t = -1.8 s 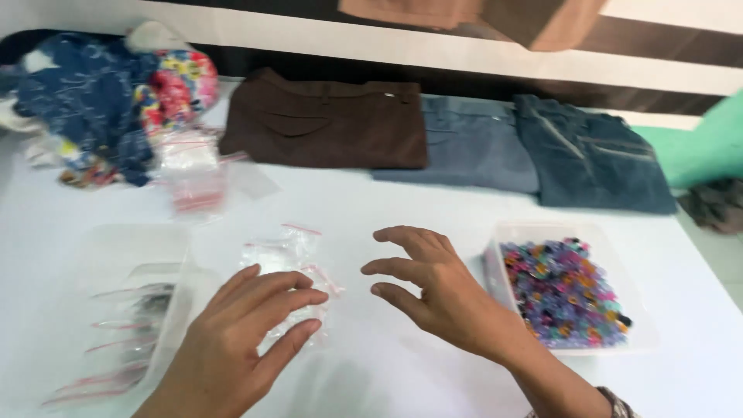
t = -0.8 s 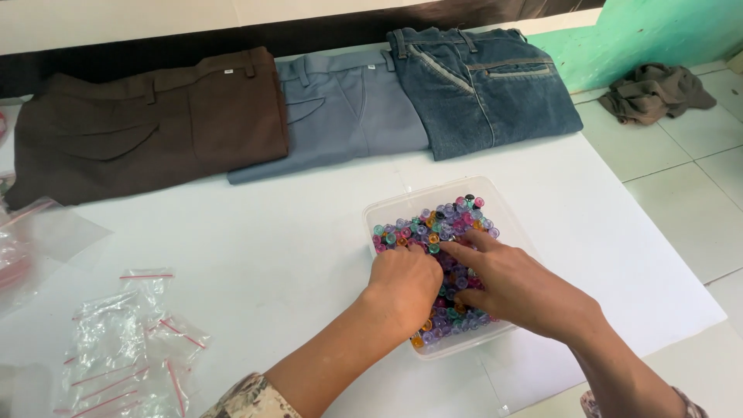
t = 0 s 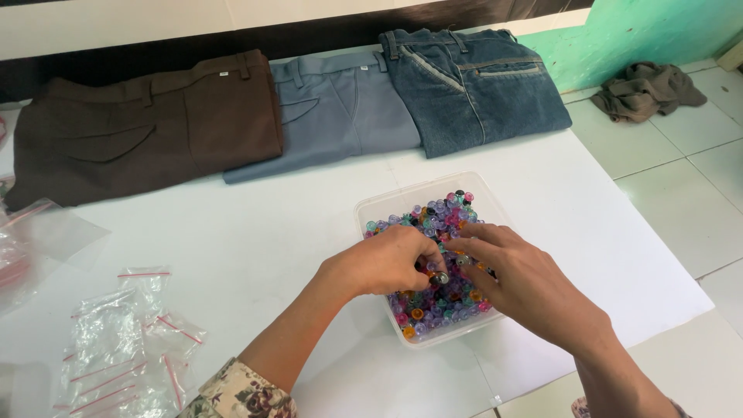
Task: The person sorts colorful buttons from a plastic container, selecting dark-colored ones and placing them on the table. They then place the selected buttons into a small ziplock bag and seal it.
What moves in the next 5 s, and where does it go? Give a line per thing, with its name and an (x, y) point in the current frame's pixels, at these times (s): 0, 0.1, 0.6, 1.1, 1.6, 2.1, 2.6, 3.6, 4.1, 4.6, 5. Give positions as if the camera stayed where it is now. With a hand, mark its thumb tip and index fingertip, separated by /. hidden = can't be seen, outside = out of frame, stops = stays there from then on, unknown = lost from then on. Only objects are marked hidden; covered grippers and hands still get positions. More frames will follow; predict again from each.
left hand: (419, 284)/(435, 268) (424, 282)/(437, 260) (437, 267)/(437, 260) (419, 272)/(417, 272) (405, 274)/(401, 290) (413, 299)/(435, 293) (414, 318)/(432, 285) (398, 300)/(423, 288) (399, 312)/(431, 277) (400, 318)/(432, 275) (381, 325)/(424, 264)
right hand: (470, 271)/(452, 247) (465, 272)/(449, 251) (449, 269)/(433, 258) (454, 267)/(442, 258) (451, 264)/(437, 261) (447, 262)/(433, 261) (446, 266)/(432, 261) (430, 298)/(424, 302) (436, 287)/(442, 300) (432, 288)/(441, 301) (432, 298)/(436, 292)

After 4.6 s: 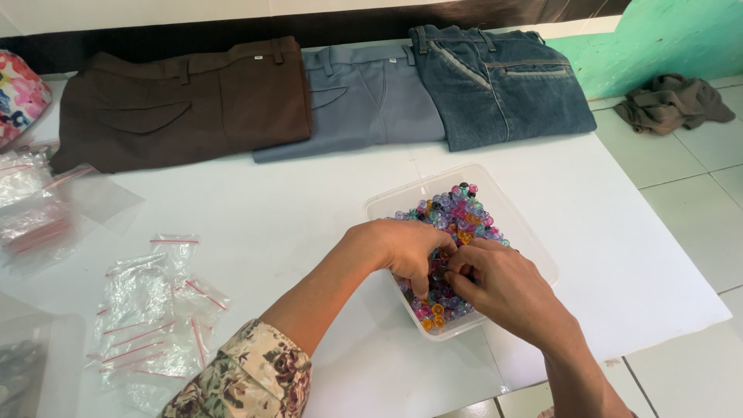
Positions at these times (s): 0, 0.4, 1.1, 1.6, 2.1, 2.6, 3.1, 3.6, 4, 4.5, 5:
dark metal shank button: hidden hidden hidden hidden hidden hidden (280, 302) (287, 282) (284, 273) stops
dark metal shank button: hidden hidden hidden hidden hidden (454, 260) (312, 299) (310, 274) (309, 268) stops
left hand: (420, 299)/(452, 262) (401, 304)/(445, 251) (405, 275)/(404, 285) (396, 286)/(400, 295) (398, 285)/(403, 292) (407, 268)/(405, 276) (274, 298)/(278, 303) (281, 278)/(281, 280) (271, 239)/(277, 239) (416, 233)/(419, 240) (417, 233)/(416, 246)
right hand: (452, 274)/(459, 288) (452, 284)/(455, 279) (460, 289)/(460, 299) (459, 289)/(456, 297) (459, 287)/(458, 295) (464, 268)/(461, 265) (319, 309)/(319, 302) (317, 282)/(321, 279) (314, 303)/(304, 277) (460, 244)/(452, 225) (481, 266)/(466, 262)

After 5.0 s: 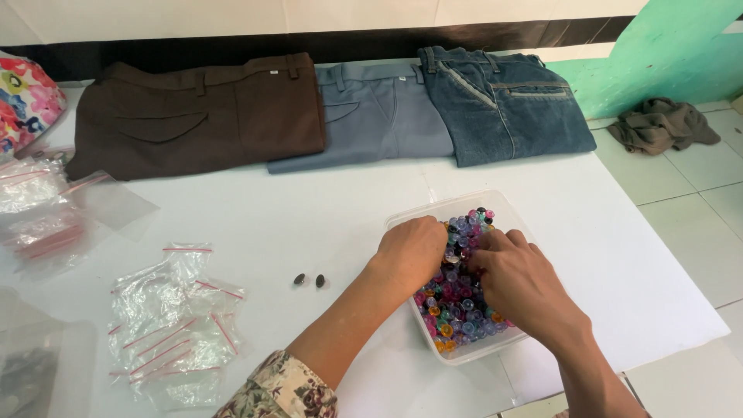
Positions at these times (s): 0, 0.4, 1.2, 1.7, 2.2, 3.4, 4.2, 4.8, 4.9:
left hand: (429, 243)/(427, 256) (427, 242)/(428, 249) (430, 242)/(433, 242) (434, 230)/(438, 236) (439, 224)/(448, 222) (445, 222)/(446, 220) (443, 228)/(445, 225) stops
right hand: (491, 276)/(476, 272) (477, 267)/(455, 254) (493, 255)/(475, 252) (484, 253)/(474, 254) (466, 251)/(461, 247) (474, 265)/(441, 270) (474, 238)/(453, 233) (480, 235)/(451, 230) (475, 235)/(454, 237)

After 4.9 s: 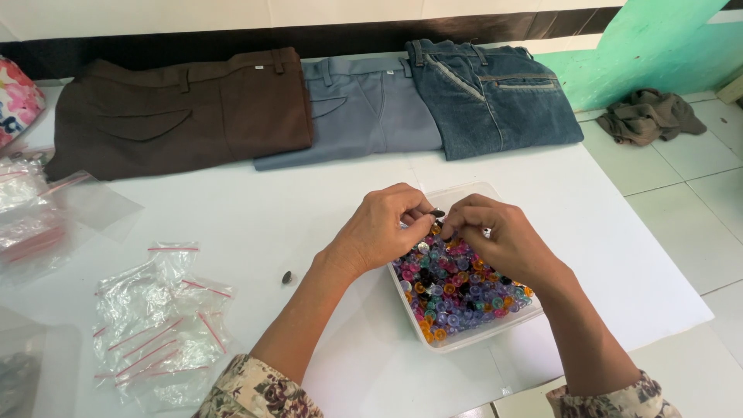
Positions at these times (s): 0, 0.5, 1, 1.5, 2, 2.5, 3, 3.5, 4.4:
dark metal shank button: (438, 214) (437, 214) (436, 214) (436, 214) (435, 217) (434, 214) (435, 215) (349, 253) (287, 294)
dark metal shank button: hidden hidden hidden hidden hidden hidden hidden (433, 220) (307, 297)
left hand: (434, 219)/(427, 223) (432, 218)/(424, 225) (432, 219)/(423, 226) (430, 220)/(424, 227) (431, 221)/(423, 229) (431, 218)/(421, 227) (433, 220)/(422, 229) (344, 263)/(337, 274) (283, 303)/(275, 317)
right hand: (462, 230)/(441, 232) (434, 298)/(426, 276) (433, 298)/(432, 290) (432, 280)/(423, 276) (464, 242)/(433, 225) (465, 222)/(446, 218) (439, 242)/(436, 233) (435, 231)/(436, 220) (308, 309)/(305, 295)

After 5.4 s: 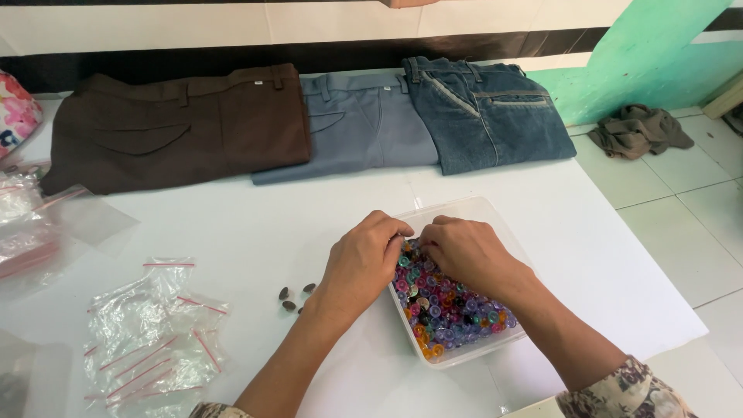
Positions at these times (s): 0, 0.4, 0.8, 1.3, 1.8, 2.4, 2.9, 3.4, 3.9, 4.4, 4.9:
dark metal shank button: hidden hidden (415, 237) (414, 236) (412, 234) (410, 234) (406, 229) (395, 215) (381, 202) (385, 206) (398, 225)
left hand: (397, 238)/(407, 234) (397, 233)/(403, 228) (413, 247)/(411, 230) (405, 239)/(410, 232) (403, 237)/(406, 230) (400, 235)/(404, 229) (397, 232)/(401, 226) (388, 220)/(391, 212) (372, 209)/(377, 203) (376, 212)/(381, 208) (389, 230)/(390, 225)
right hand: (433, 250)/(426, 246) (431, 253)/(424, 247) (427, 242)/(421, 237) (434, 242)/(431, 244) (421, 242)/(425, 241) (406, 247)/(413, 246) (399, 252)/(398, 252) (397, 240)/(389, 240) (381, 212)/(395, 249) (402, 247)/(393, 240) (450, 315)/(434, 298)

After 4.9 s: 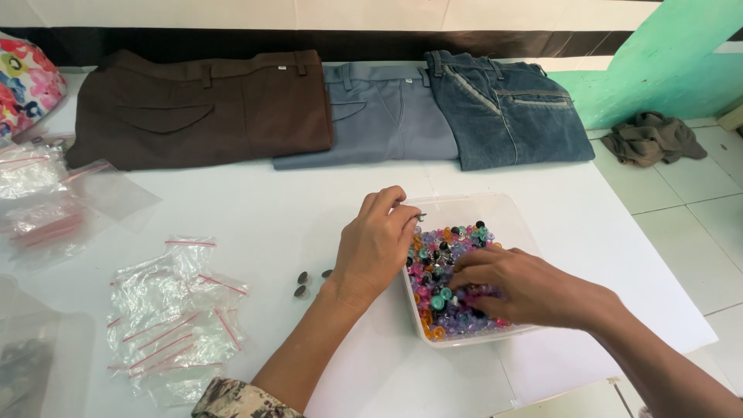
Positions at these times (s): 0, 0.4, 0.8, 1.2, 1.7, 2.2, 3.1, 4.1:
dark metal shank button: (420, 216) (426, 221) (422, 219) (380, 228) (296, 316) (302, 314) (297, 318) (297, 318)
dark metal shank button: hidden hidden hidden (419, 237) (326, 318) (321, 311) stops
left hand: (413, 221)/(413, 216) (418, 225)/(419, 218) (413, 223)/(414, 215) (366, 233)/(370, 232) (266, 315)/(265, 343) (273, 313)/(273, 338) (407, 238)/(416, 228) (434, 272)/(431, 258)
right hand: (469, 306)/(452, 290) (461, 254)/(450, 248) (418, 243)/(417, 243) (425, 239)/(422, 233) (329, 325)/(324, 320) (321, 316)/(315, 300) (487, 240)/(466, 226) (457, 260)/(409, 253)

